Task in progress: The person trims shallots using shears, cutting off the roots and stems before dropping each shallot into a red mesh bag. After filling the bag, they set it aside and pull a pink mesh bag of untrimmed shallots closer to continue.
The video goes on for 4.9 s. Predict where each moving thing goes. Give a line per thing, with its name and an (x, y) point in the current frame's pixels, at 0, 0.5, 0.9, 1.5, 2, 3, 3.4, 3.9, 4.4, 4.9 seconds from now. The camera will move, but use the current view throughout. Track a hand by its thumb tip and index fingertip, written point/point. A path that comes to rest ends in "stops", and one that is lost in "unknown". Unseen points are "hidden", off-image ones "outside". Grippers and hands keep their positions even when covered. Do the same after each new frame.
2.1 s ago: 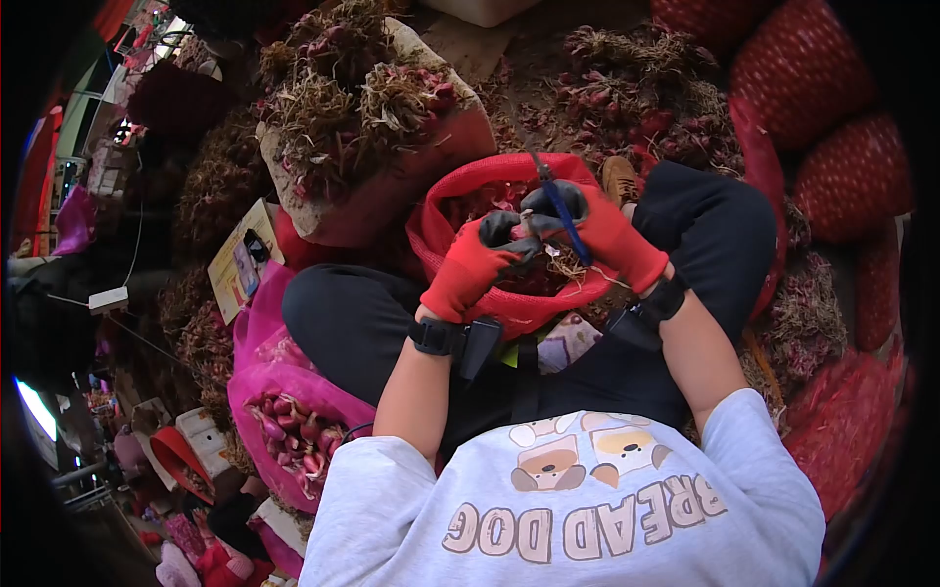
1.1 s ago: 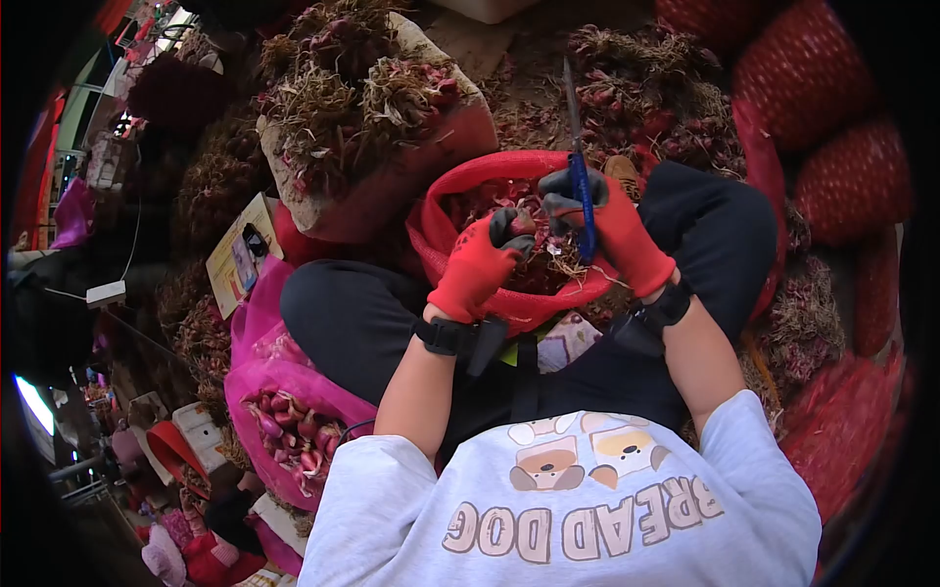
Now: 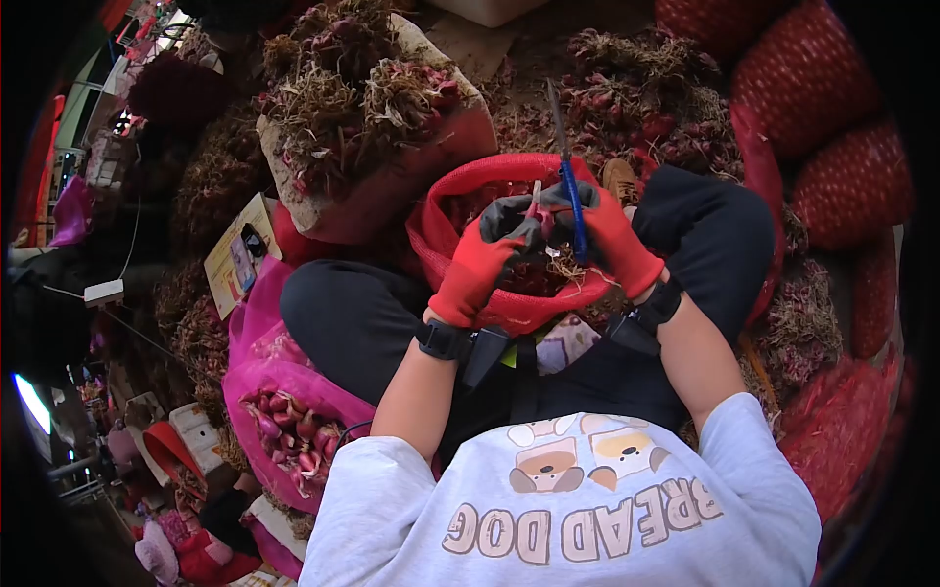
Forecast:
blue-handled shears: (567, 172) (528, 200) (570, 170) (561, 177) (571, 190) (557, 191) (542, 193) (542, 222) (553, 212) (552, 213)
small red shallot: (539, 219) (528, 227) (537, 220) (533, 219) (490, 191) (524, 211) (495, 198) (448, 182) (481, 186) (471, 186)
left hand: (526, 236)/(532, 210) (534, 234)/(524, 226) (539, 230)/(537, 219) (522, 228)/(532, 202) (495, 220)/(502, 192) (526, 238)/(530, 214) (477, 201)/(489, 185) (448, 190)/(434, 167) (483, 200)/(473, 170) (474, 205)/(461, 169)
right hand: (555, 206)/(544, 199) (536, 229)/(535, 202) (556, 209)/(548, 199) (558, 215)/(547, 214) (566, 203)/(563, 193) (549, 208)/(545, 187) (538, 220)/(549, 205) (548, 237)/(565, 229) (558, 225)/(573, 218) (556, 229)/(574, 226)

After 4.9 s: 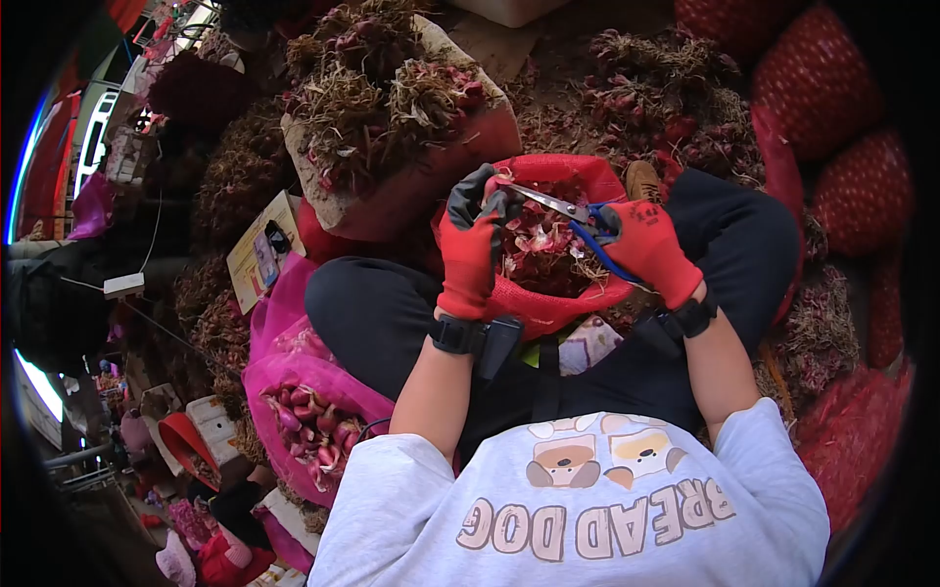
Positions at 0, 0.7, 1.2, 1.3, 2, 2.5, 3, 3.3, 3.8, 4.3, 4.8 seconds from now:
blue-handled shears: (577, 214) (568, 176) (600, 166) (598, 178) (576, 219) (576, 216) (582, 212) (574, 216) (579, 208) (579, 216) (572, 200)
small red shallot: (498, 186) (535, 206) (551, 204) (527, 195) (501, 196) (491, 189) (496, 189) (492, 190) (496, 191) (494, 196) (301, 400)
left hand: (501, 205)/(488, 169) (539, 222)/(535, 189) (542, 214)/(548, 192) (519, 210)/(527, 186) (468, 211)/(489, 190) (489, 195)/(493, 175) (499, 204)/(493, 172) (495, 208)/(489, 173) (493, 195)/(494, 184) (503, 208)/(491, 174) (311, 416)/(297, 380)
right hand: (581, 230)/(598, 227) (568, 218)/(570, 189) (588, 201)/(581, 190) (588, 201)/(581, 188) (577, 242)/(591, 228) (581, 241)/(592, 222) (582, 240)/(595, 226) (580, 241)/(595, 222) (583, 237)/(600, 219) (592, 245)/(607, 222) (594, 219)/(602, 199)

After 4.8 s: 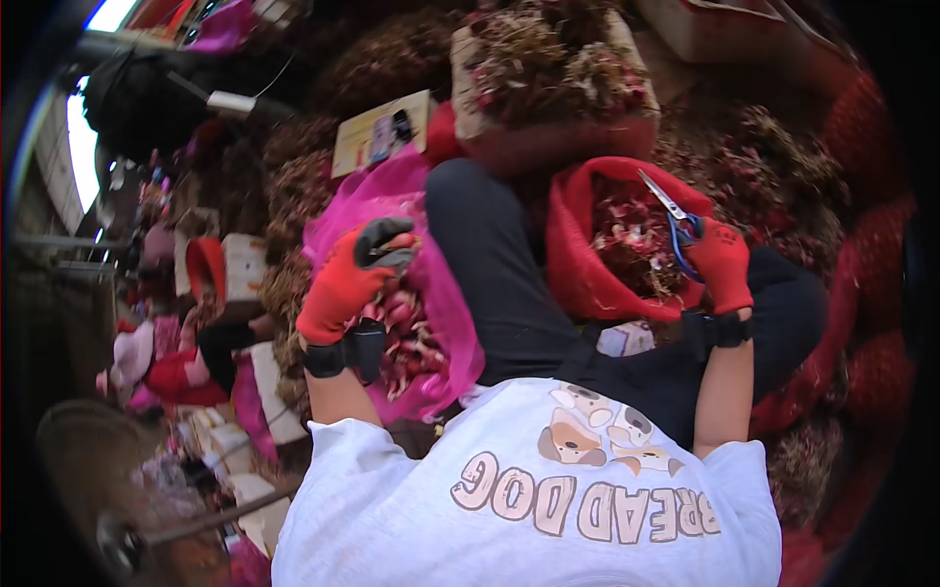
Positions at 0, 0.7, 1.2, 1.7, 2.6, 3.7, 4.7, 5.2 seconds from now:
blue-handled shears: (677, 216) (702, 106) (724, 110) (655, 102) (536, 116) (588, 143) (654, 189) (650, 190)
shallot cluster with roots: hidden hidden hidden hidden (474, 95) (478, 72) (633, 222) (627, 226)
left hand: (402, 259)/(407, 225) (471, 210)/(467, 176) (548, 126)/(541, 122) (500, 128)/(499, 116) (477, 86)/(469, 88) (482, 66)/(491, 79) (626, 220)/(631, 209) (617, 193)/(639, 204)
right hand: (687, 239)/(700, 228) (708, 126)/(687, 128) (724, 113)/(700, 125) (659, 113)/(646, 126) (542, 123)/(536, 131) (582, 142)/(584, 155) (654, 209)/(643, 209) (637, 206)/(636, 196)

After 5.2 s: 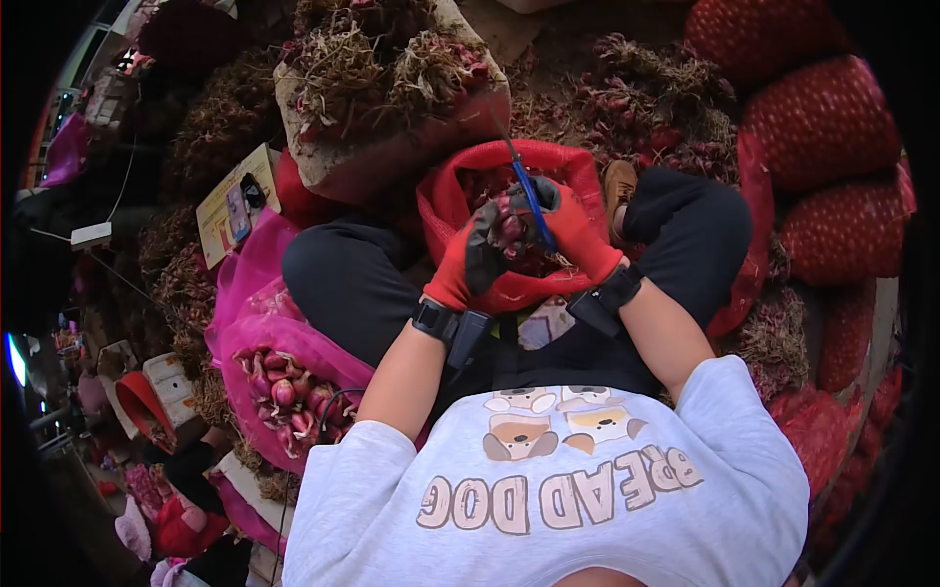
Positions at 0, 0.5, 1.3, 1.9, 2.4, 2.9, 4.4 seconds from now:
blue-handled shears: (524, 183) (540, 223) (548, 241) (554, 246) (546, 243) (545, 243) (538, 246)
shallot cluster with roots: (511, 232) (459, 205) (473, 214) (483, 218) stops
left hand: (489, 202)/(517, 203) (433, 187)/(468, 190) (449, 189)/(469, 199) (459, 193)/(477, 203) (452, 195)/(462, 195) (462, 198)/(470, 198) (470, 202)/(475, 195)
right hand: (515, 207)/(510, 194) (542, 261)/(562, 230) (555, 274)/(571, 249) (565, 278)/(582, 256) (547, 279)/(566, 252) (549, 276)/(567, 253) (536, 277)/(552, 267)

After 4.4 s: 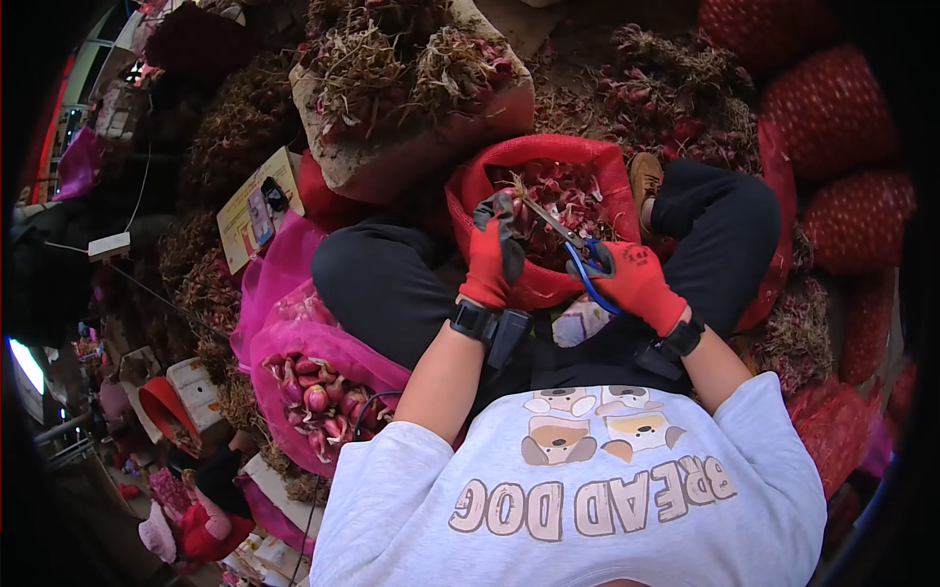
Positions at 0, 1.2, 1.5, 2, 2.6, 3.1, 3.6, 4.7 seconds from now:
blue-handled shears: (574, 242) (575, 240) (576, 243) (578, 232) (576, 245) (581, 174) (598, 171) (590, 169)
shallot cluster with roots: (515, 208) (526, 211) (529, 210) (515, 213) (514, 215) (561, 224) stops
left hand: (503, 199)/(508, 192) (507, 203)/(514, 191) (516, 202)/(520, 192) (487, 194)/(524, 205) (498, 197)/(524, 193) (542, 217)/(549, 211) (543, 228)/(552, 219) (558, 238)/(562, 236)
right hand: (574, 275)/(588, 264) (577, 269)/(593, 263) (581, 272)/(581, 268) (580, 266)/(587, 253) (590, 268)/(598, 251) (586, 210)/(573, 205) (602, 194)/(580, 192) (587, 209)/(574, 199)

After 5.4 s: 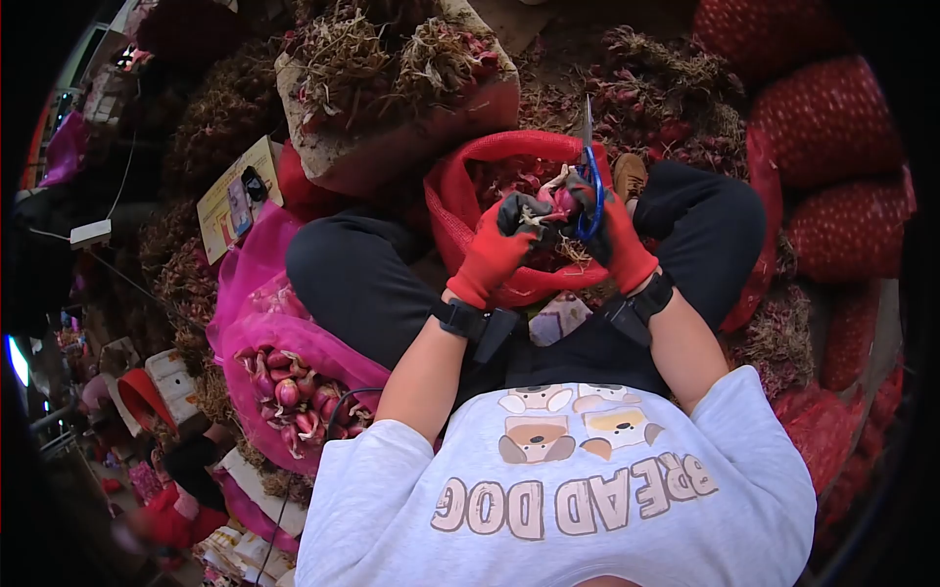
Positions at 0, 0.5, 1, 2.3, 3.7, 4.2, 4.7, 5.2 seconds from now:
blue-handled shears: (589, 160) (548, 184) (585, 153) (546, 231) (557, 237) (565, 230) (608, 224) (593, 234)
shallot cluster with roots: (555, 203) (539, 219) (551, 194) (474, 183) (484, 194) (485, 188) (527, 231) (531, 233)
left hand: (538, 228)/(539, 211) (533, 248)/(535, 219) (541, 216)/(530, 192) (458, 187)/(467, 180) (472, 197)/(486, 192) (461, 187)/(481, 182) (515, 222)/(523, 232) (516, 223)/(519, 233)
right hand: (588, 187)/(568, 182) (545, 210)/(544, 202) (588, 184)/(571, 175) (554, 273)/(573, 235) (569, 282)/(590, 252) (572, 268)/(589, 237) (650, 229)/(639, 201) (630, 237)/(629, 216)

